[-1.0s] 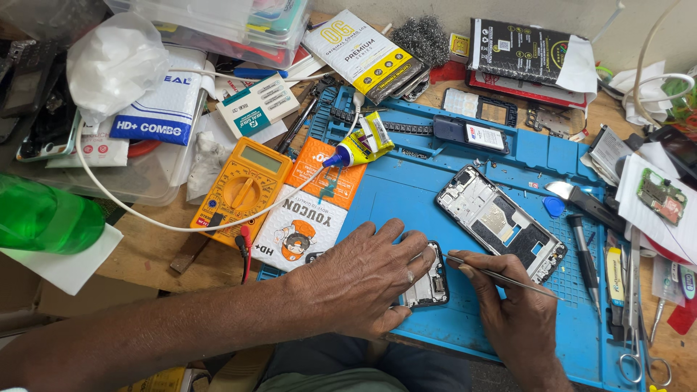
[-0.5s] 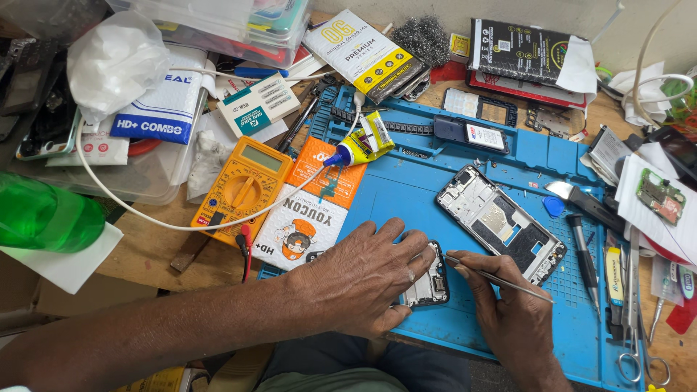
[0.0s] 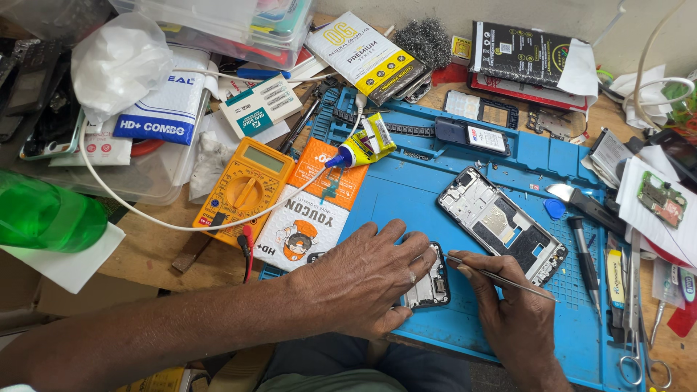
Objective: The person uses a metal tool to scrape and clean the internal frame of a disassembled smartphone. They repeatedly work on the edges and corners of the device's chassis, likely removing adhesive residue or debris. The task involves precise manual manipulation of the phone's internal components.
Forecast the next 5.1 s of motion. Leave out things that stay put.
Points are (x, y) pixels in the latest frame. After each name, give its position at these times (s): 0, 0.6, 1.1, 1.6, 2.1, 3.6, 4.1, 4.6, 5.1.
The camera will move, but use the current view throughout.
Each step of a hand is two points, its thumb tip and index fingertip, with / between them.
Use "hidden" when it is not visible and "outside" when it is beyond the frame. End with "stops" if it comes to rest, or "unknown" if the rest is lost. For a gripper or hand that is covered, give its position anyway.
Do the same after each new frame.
thin metal scraping tool: (501, 279) (501, 277) (501, 277) (501, 278) (505, 282) (615, 337) (657, 357) (681, 368) (648, 375)
smartphone frame with gray center plate: (424, 284) (424, 283) (425, 283) (424, 283) (423, 282) (377, 262) stops
smartphone frame with cutouts and black patches: (502, 226) (502, 226) (502, 226) (502, 226) (502, 226) (507, 309) (538, 294) (546, 343) (540, 339)
left hand: (399, 318)/(422, 253) (398, 316)/(422, 252) (399, 315)/(421, 251) (398, 315)/(420, 251) (397, 314)/(420, 252) (503, 255)/(512, 187) (608, 288)/(613, 200) (498, 365)/(570, 311) (493, 355)/(559, 303)
right hand: (465, 273)/(467, 260) (464, 271)/(467, 259) (464, 271)/(465, 259) (466, 273)/(468, 261) (467, 274)/(470, 264) (596, 327)/(577, 322) (643, 350)/(627, 343) (629, 345)/(630, 335) (597, 349)/(603, 338)

